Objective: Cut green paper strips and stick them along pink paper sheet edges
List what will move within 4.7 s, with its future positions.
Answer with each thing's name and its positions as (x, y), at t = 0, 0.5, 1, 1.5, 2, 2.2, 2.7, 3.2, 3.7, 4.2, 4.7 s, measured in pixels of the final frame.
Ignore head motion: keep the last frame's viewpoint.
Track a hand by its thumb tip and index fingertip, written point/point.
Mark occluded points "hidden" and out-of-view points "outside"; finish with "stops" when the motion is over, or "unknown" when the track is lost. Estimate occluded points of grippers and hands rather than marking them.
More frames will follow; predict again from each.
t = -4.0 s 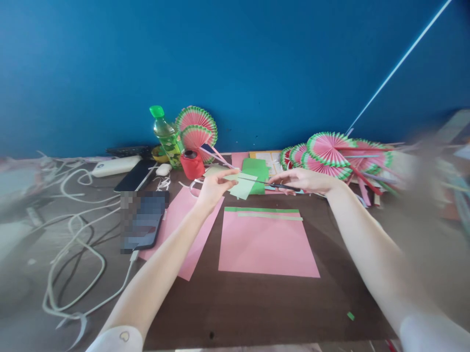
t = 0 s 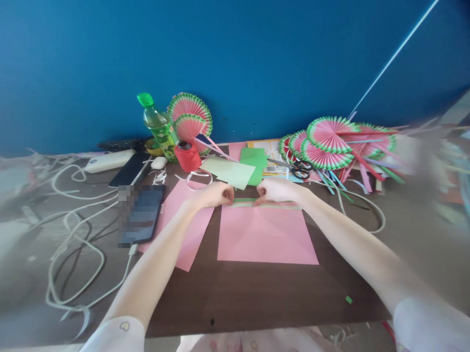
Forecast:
white tape roll: (199, 180) (199, 180) (199, 180) (200, 181) (199, 176) (199, 171) (230, 175) stops
left hand: (231, 205)/(231, 203) (231, 204)/(231, 203) (230, 198)/(230, 199) (199, 183)/(199, 183) (197, 183)/(194, 182) (195, 180)/(192, 178) (232, 182)/(232, 169) (234, 188)/(243, 168) (236, 190)/(239, 172) (235, 191)/(243, 170) (239, 189)/(247, 173)
right hand: (252, 206)/(266, 200) (252, 205)/(267, 200) (252, 204)/(268, 200) (255, 187)/(274, 193) (252, 175)/(260, 183) (245, 173)/(249, 181) (226, 181)/(222, 163) (231, 179)/(230, 167) (233, 179)/(232, 168) (236, 175)/(237, 156) (239, 172)/(227, 167)

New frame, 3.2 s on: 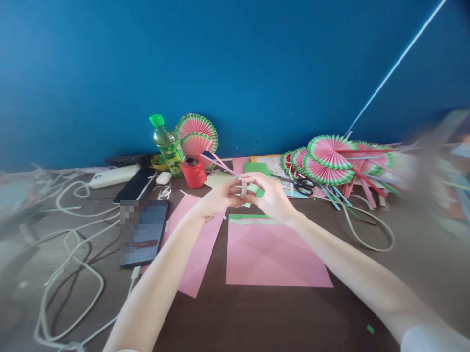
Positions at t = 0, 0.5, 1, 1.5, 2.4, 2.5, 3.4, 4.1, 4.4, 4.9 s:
white tape roll: (243, 190) (244, 189) (242, 187) (242, 188) (249, 200) (249, 201) (248, 199) (243, 193) (246, 199) (248, 196)
left hand: (245, 205)/(252, 185) (245, 207)/(247, 188) (245, 207)/(251, 186) (249, 206)/(255, 190) (249, 193)/(251, 203) (249, 193)/(250, 204) (254, 192)/(248, 189) (250, 186)/(244, 188) (248, 189)/(246, 190) (254, 194)/(250, 189)
right hand: (241, 196)/(240, 184) (242, 196)/(242, 185) (246, 191)/(247, 173) (249, 189)/(237, 184) (251, 185)/(252, 185) (250, 186)/(253, 186) (254, 182)/(252, 184) (251, 184)/(250, 183) (252, 186)/(250, 190) (252, 187)/(250, 193)

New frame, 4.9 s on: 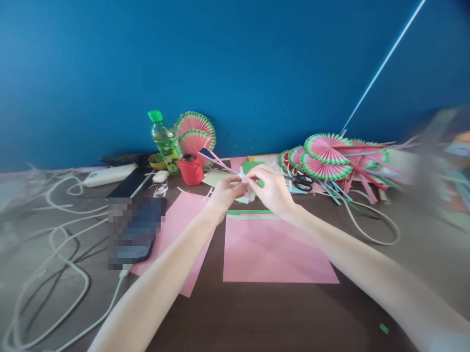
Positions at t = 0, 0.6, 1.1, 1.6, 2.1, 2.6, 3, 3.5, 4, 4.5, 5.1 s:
left hand: (251, 185)/(247, 182) (243, 182)/(242, 190) (243, 184)/(245, 189) (242, 181)/(240, 189) (243, 178)/(243, 189) (243, 180)/(245, 190) (246, 180)/(245, 184) (246, 183)/(245, 183) (242, 180)/(240, 184) (243, 185)/(243, 179) (244, 186)/(244, 170)

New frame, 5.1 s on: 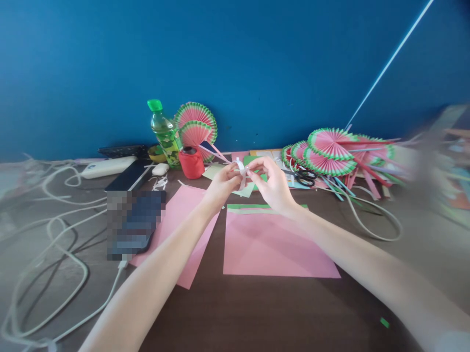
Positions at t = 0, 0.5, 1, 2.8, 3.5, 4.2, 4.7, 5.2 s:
white tape roll: (242, 173) (236, 171) (243, 173) (201, 192) stops
short piece of white tape: hidden hidden hidden (238, 183) (244, 192) (247, 197) stops
left hand: (246, 179)/(245, 163) (242, 173)/(243, 168) (245, 178)/(252, 164) (208, 190)/(213, 187) (233, 200)/(231, 203) (235, 212)/(230, 211) stops
right hand: (250, 172)/(250, 171) (246, 179)/(247, 180) (246, 177)/(250, 177) (242, 178)/(248, 173) (249, 187)/(257, 185) (250, 189)/(260, 189) stops

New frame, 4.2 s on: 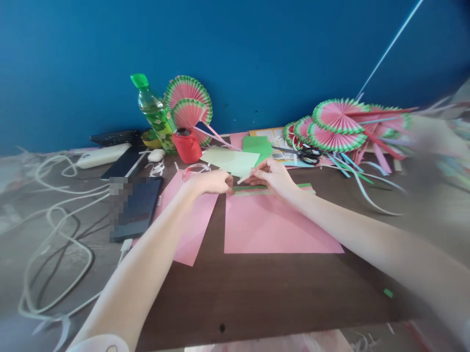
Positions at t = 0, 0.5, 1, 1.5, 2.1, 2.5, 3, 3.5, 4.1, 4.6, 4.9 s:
short piece of white tape: (245, 178) (245, 177) (246, 175) (247, 174) (244, 175) (244, 173) (244, 174) (242, 185) (242, 190) stops
left hand: (233, 194)/(229, 194) (233, 194)/(230, 195) (235, 193)/(228, 194) (233, 193)/(228, 193) (238, 166)/(236, 172) (240, 174)/(237, 176) (236, 175)/(236, 177) (235, 188)/(230, 189) (235, 191)/(230, 192) stops
right hand: (248, 170)/(259, 169) (248, 169)/(260, 169) (251, 167)/(261, 167) (253, 166)/(262, 167) (253, 166)/(264, 166) (250, 167)/(260, 168) (248, 169)/(258, 170) (247, 183)/(253, 185) (251, 189)/(255, 191) stops

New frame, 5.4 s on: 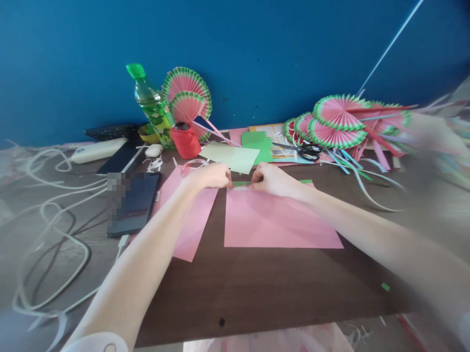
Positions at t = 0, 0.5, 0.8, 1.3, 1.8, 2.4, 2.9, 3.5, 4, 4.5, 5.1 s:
white tape roll: (194, 167) (194, 167) (194, 167) (194, 167) (194, 167) (194, 167) (194, 167) (198, 170) (206, 161) (230, 168) (231, 168)
left hand: (233, 189)/(228, 189) (233, 189)/(228, 189) (233, 189)/(229, 190) (233, 189)/(228, 189) (235, 189)/(228, 189) (233, 189)/(228, 188) (231, 190)/(223, 188) (209, 172)/(200, 177) (205, 175)/(203, 172) (222, 183)/(215, 175) (222, 184)/(215, 176)
right hand: (252, 188)/(254, 191) (253, 187)/(254, 191) (252, 187)/(255, 192) (250, 189)/(257, 189) (253, 187)/(255, 185) (251, 188)/(256, 184) (251, 189)/(257, 185) (253, 188)/(252, 186) (254, 170)/(254, 176) (251, 163)/(242, 152) (281, 148)/(266, 144)

